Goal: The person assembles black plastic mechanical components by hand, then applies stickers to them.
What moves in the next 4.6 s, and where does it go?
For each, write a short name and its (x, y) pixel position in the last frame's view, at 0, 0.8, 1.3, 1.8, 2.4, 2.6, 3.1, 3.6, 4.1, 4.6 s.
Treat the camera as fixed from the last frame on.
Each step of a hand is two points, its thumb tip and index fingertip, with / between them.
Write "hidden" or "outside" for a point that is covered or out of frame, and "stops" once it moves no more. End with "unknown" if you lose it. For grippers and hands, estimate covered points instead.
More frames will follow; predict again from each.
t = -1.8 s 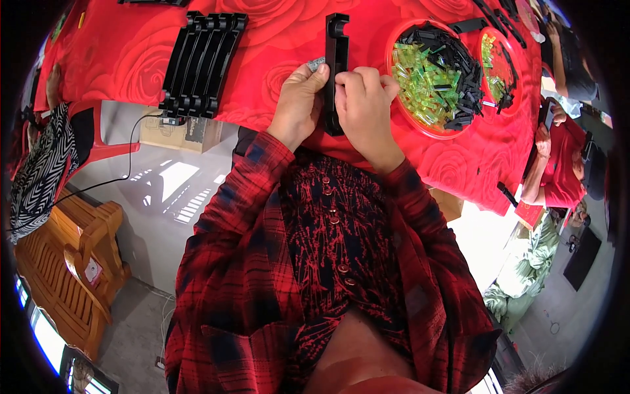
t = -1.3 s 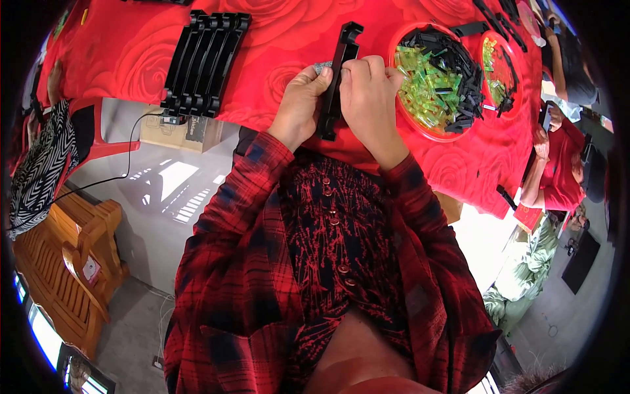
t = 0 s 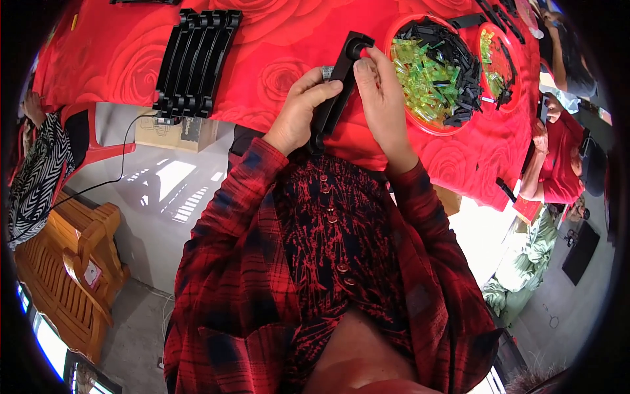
long black plastic bracket: (338, 87) (340, 86) (342, 87) (347, 93) (344, 106) (341, 121) (336, 146) (341, 147) (342, 151) (340, 144)
small green level vial: hidden hidden hidden hidden (347, 102) (344, 116) hidden hidden hidden (345, 155)
left hand: (336, 82)/(342, 77) (341, 87)/(339, 90) (349, 90)/(339, 92) (353, 92)/(349, 95) (347, 116)/(345, 102) (344, 134)/(340, 115) (343, 159)/(339, 135) (346, 159)/(345, 136) (341, 152)/(348, 138) (329, 135)/(346, 137)
right hand: (357, 67)/(367, 50) (351, 63)/(359, 55) (360, 66)/(369, 55) (366, 62)/(372, 54) (349, 101)/(364, 69) (349, 122)/(366, 87) (347, 156)/(351, 129) (348, 161)/(363, 132) (350, 158)/(356, 138) (355, 150)/(359, 135)

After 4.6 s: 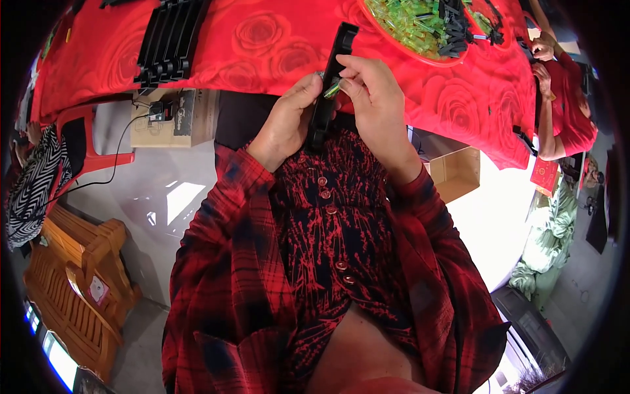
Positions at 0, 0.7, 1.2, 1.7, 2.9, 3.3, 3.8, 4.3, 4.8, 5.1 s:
right hand: (344, 83)/(344, 62) (348, 76)/(349, 70) (344, 86)/(342, 81) (339, 84)/(341, 79) (336, 84)/(339, 81) (337, 85)/(340, 83) (335, 87)/(353, 70) (332, 86)/(349, 71) (327, 82)/(339, 71) (335, 86)/(351, 71)

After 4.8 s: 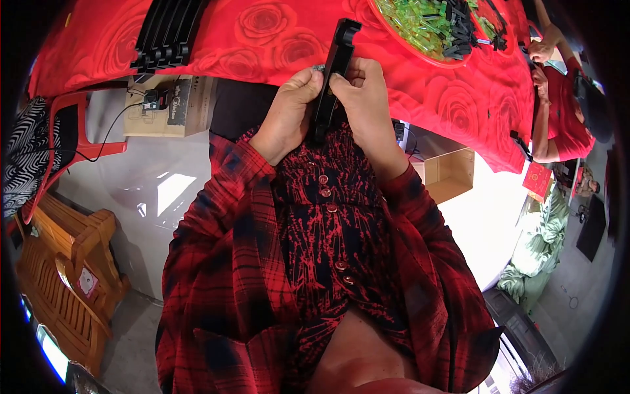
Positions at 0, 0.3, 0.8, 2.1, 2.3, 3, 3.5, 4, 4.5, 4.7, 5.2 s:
left hand: (319, 71)/(335, 72) (321, 69)/(337, 73) (320, 68)/(335, 70) (312, 68)/(331, 68) (310, 67)/(332, 65) (318, 67)/(334, 63) (317, 68)/(330, 63) (317, 67)/(334, 61) (306, 64)/(328, 60) (301, 57)/(337, 58) (312, 63)/(343, 69)
right hand: (331, 75)/(344, 65) (340, 79)/(357, 65) (341, 81)/(343, 72) (328, 83)/(348, 64) (326, 81)/(338, 65) (333, 72)/(343, 62) (330, 71)/(341, 64) (335, 73)/(343, 67) (331, 82)/(334, 73) (332, 86)/(339, 75) (333, 93)/(338, 93)

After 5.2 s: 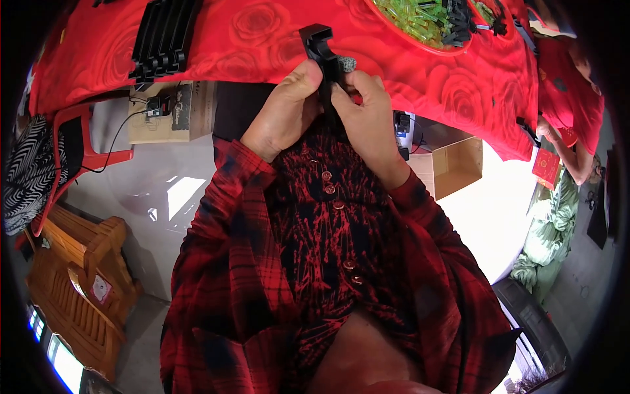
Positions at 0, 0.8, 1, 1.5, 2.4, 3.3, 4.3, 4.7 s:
long black plastic bracket: (331, 83) (318, 69) (317, 67) (318, 67) (312, 60) (313, 56) (318, 45) (317, 45)
small green level vial: hidden (324, 72) hidden hidden (310, 54) (312, 50) (327, 44) (320, 45)
left hand: (308, 61)/(340, 64) (269, 38)/(321, 35) (269, 39)/(322, 36) (274, 38)/(326, 35) (245, 30)/(302, 17) (244, 29)/(306, 10) (249, 52)/(316, 10) (244, 34)/(303, 13)
right hand: (332, 89)/(337, 88) (344, 92)/(338, 71) (328, 98)/(323, 72) (325, 95)/(321, 68) (341, 108)/(359, 49) (347, 100)/(370, 48) (371, 82)/(380, 54) (368, 89)/(385, 54)

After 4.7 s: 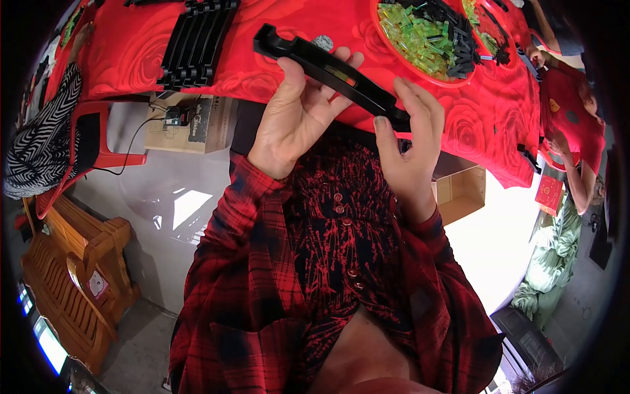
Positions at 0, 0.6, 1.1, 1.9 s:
left hand: (273, 58)/(325, 44) (307, 75)/(348, 57) (310, 73)/(348, 59) (296, 61)/(336, 54)
right hand: (379, 117)/(395, 86) (349, 109)/(355, 87) (355, 102)/(355, 85) (348, 101)/(368, 59)

